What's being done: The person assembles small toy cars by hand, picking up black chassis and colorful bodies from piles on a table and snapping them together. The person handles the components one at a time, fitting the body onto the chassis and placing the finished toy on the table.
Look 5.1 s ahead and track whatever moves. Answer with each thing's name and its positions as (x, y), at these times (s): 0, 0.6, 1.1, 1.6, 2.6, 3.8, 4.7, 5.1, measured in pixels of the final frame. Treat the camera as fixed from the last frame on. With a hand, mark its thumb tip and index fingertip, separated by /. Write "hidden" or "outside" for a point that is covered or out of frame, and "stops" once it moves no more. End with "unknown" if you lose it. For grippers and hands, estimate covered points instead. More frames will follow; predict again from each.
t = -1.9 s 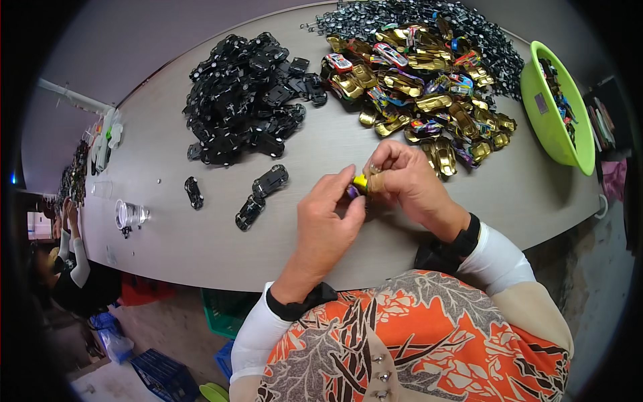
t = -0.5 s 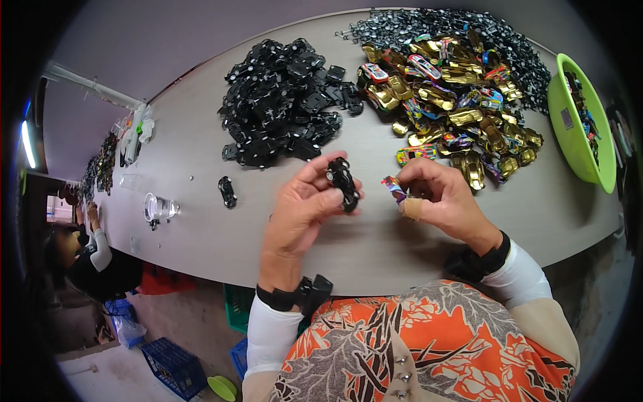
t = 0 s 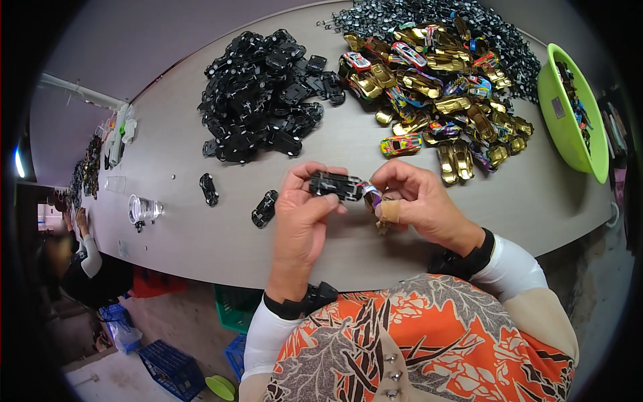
purple toy car body: (373, 198) (369, 193) (386, 189) (392, 189) (373, 194) (373, 209) (366, 210) (364, 223)
black toy car chassis: (336, 186) (336, 186) (379, 199) (357, 202) (360, 201) (361, 214) (360, 219) (352, 220)
small metal tool: hidden hidden hidden hidden hidden (386, 197) (381, 216) (382, 210)
left hand: (333, 196)/(319, 168) (344, 195)/(333, 168) (374, 202)/(380, 178) (357, 206)/(356, 172) (370, 215)/(359, 179) (371, 226)/(372, 200) (369, 221)/(365, 205) (357, 218)/(359, 201)
right hand: (379, 209)/(372, 189) (374, 213)/(369, 196) (390, 202)/(388, 185) (394, 200)/(392, 167) (383, 214)/(381, 186) (390, 209)/(390, 202) (384, 216)/(383, 209) (390, 213)/(385, 209)

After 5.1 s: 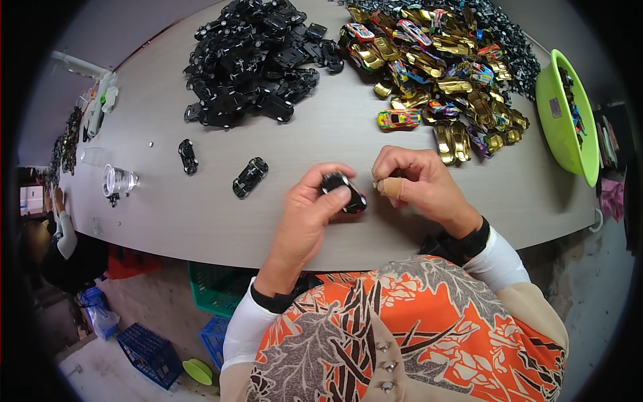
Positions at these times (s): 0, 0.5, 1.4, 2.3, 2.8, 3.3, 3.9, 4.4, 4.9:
purple toy car body: (356, 198) (358, 197) (247, 289) hidden hidden hidden hidden hidden hidden
black toy car chassis: (344, 193) (351, 205) (248, 295) hidden hidden hidden hidden hidden hidden
black toy car chassis: (250, 177) (250, 177) (250, 177) (343, 184) (348, 183) (349, 179) (352, 177) (356, 181) (359, 180)
yellow and red toy car body: (399, 119) (399, 119) (391, 121) (375, 170) (383, 171) (384, 160) (363, 177) stops
small metal tool: (376, 185) (377, 202) hidden hidden hidden hidden hidden hidden hidden
left hand: (349, 192)/(351, 174) (360, 213)/(363, 197) (256, 297)/(257, 286) (352, 193)/(351, 154) (351, 190)/(342, 144) (350, 190)/(340, 147) (368, 201)/(354, 157) (367, 204)/(358, 160) (372, 198)/(368, 154)
right hand: (384, 188)/(379, 184) (384, 202)/(383, 198) (410, 128)/(401, 119) (387, 172)/(371, 156) (400, 169)/(385, 139) (390, 179)/(396, 146) (379, 193)/(371, 158) (376, 199)/(368, 169) (373, 194)/(368, 171)

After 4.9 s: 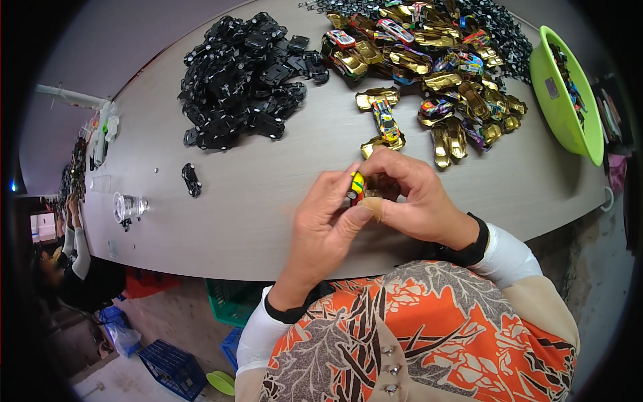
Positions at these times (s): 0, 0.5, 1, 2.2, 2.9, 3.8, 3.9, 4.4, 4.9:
black toy car chassis: (351, 191) (349, 203) (352, 214) (349, 221) (339, 240) hidden hidden hidden hidden
black toy car chassis: (266, 125) (266, 125) (266, 125) (266, 125) (266, 125) (263, 120) (271, 130) (323, 192) (325, 195)
yellow and red toy car body: (358, 186) (360, 194) (360, 203) (356, 212) (335, 234) hidden hidden hidden hidden
white and green toy car body: (373, 147) (373, 147) (373, 147) (373, 147) (373, 147) (385, 158) (393, 145) (380, 180) (377, 170)
small metal tool: hidden (379, 190) (370, 212) (369, 223) (353, 236) hidden hidden hidden hidden
left hand: (366, 207)/(358, 164) (360, 214)/(360, 190) (368, 223)/(366, 211) (360, 229)/(360, 213) (346, 242)/(340, 235) (262, 140)/(273, 120) (269, 140)/(274, 127) (326, 177)/(328, 161) (321, 189)/(329, 163)
right hand: (366, 203)/(359, 181) (380, 187)/(380, 184) (374, 211)/(373, 203) (377, 227)/(378, 219) (361, 241)/(356, 228) (393, 157)/(394, 144) (402, 144)/(407, 132) (391, 165)/(389, 150) (380, 185)/(382, 163)

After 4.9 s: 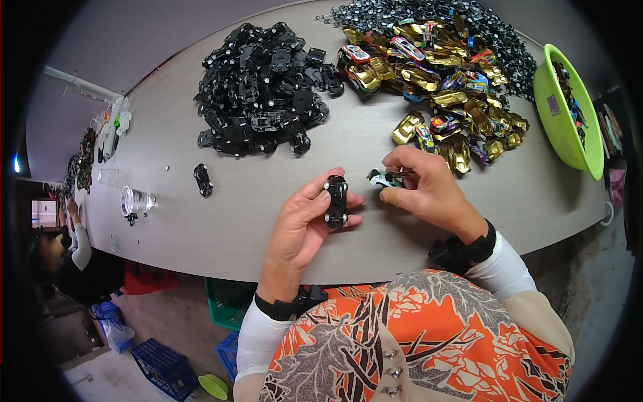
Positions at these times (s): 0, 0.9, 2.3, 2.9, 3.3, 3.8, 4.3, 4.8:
black toy car chassis: (336, 201) (352, 208) (358, 201) (361, 200) (367, 209) (358, 221) (356, 212) (355, 224)
white and green toy car body: (387, 179) (381, 194) (370, 198) (367, 202) (373, 204) (366, 212) (363, 202) (357, 210)
small metal tool: hidden hidden hidden hidden hidden (384, 218) (377, 210) (384, 205)
left hand: (332, 195)/(340, 171) (356, 217)/(356, 194) (371, 225)/(367, 193) (369, 217)/(368, 186) (364, 225)/(368, 194) (372, 233)/(373, 223) (365, 216)/(362, 204) (361, 217)/(364, 211)
right hand: (388, 194)/(391, 174) (385, 200)/(381, 168) (386, 210)/(379, 188) (379, 213)/(369, 194) (381, 209)/(379, 198) (389, 222)/(384, 217) (379, 212)/(377, 205) (392, 211)/(389, 209)

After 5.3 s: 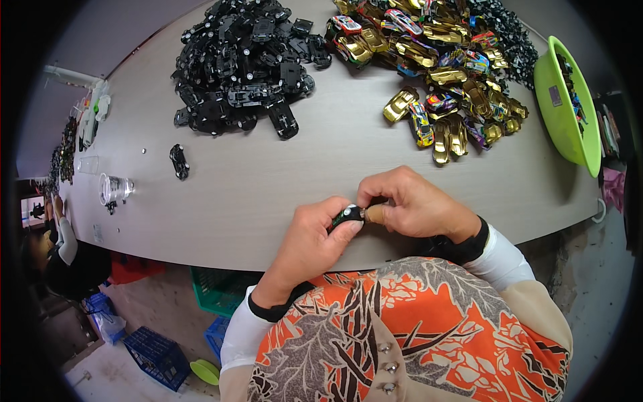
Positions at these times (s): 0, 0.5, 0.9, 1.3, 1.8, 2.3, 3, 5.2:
black toy car chassis: (179, 162) (179, 162) (179, 162) (179, 162) (179, 162) (179, 162) (179, 158) (338, 165)
black toy car chassis: (347, 217) (338, 224) (344, 227) (343, 230) (340, 225) (310, 266) hidden hidden
white and green toy car body: (351, 208) (338, 212) (343, 219) (346, 221) (343, 216) (315, 260) hidden hidden
yellow and red toy car body: (421, 124) (421, 124) (421, 124) (421, 124) (421, 124) (421, 124) (418, 125) (357, 167)
small metal tool: (364, 214) (365, 207) (361, 221) (360, 230) (362, 220) hidden hidden hidden
left hand: (356, 226)/(356, 223) (348, 227)/(350, 223) (350, 233)/(354, 226) (354, 235)/(359, 229) (353, 230)/(354, 226) (317, 272)/(319, 263) (183, 165)/(174, 152) (340, 175)/(332, 144)
right hand: (369, 218)/(369, 211) (372, 212)/(372, 210) (365, 223)/(363, 218) (362, 230)/(366, 226) (368, 221)/(371, 218) (361, 237)/(357, 233) (424, 124)/(427, 119) (365, 182)/(357, 155)

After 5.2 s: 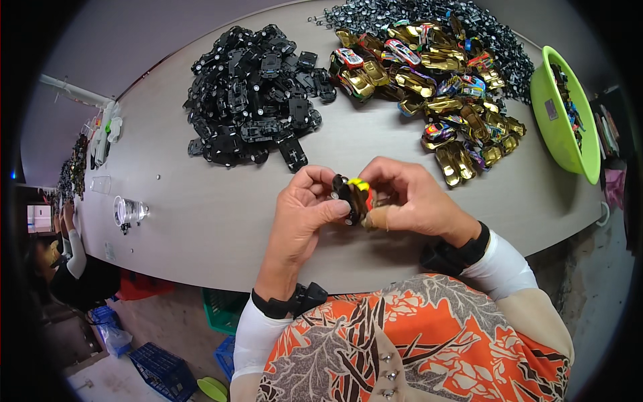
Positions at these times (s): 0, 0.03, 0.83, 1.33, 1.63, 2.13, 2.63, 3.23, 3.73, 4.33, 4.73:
black toy car chassis: (345, 197) (345, 198) (337, 190) (340, 190) (345, 194) (347, 197) (358, 199) (356, 216) (352, 209) (348, 212) (363, 224)
yellow and red toy car body: (362, 198) (366, 192) (372, 176) (373, 176) (361, 182) (354, 194) (365, 196) (364, 206) (358, 199) (354, 198) (369, 214)
small metal tool: hidden hidden hidden hidden hidden hidden hidden (379, 214) (376, 203) (381, 201) (381, 222)
left hand: (346, 206)/(339, 177) (344, 205)/(337, 173) (335, 195)/(328, 162) (337, 198)/(329, 163) (348, 201)/(340, 167) (358, 214)/(351, 177) (354, 205)/(361, 180) (369, 222)/(369, 215) (359, 211)/(361, 200) (355, 204)/(355, 191) (371, 229)/(374, 216)
right hand: (369, 212)/(361, 188) (369, 211)/(363, 186) (370, 204)/(369, 157) (371, 206)/(374, 153) (368, 207)/(368, 161) (368, 213)/(354, 187) (370, 211)/(363, 189) (383, 217)/(386, 216) (380, 203)/(379, 196) (392, 206)/(388, 204) (387, 229)/(387, 220)

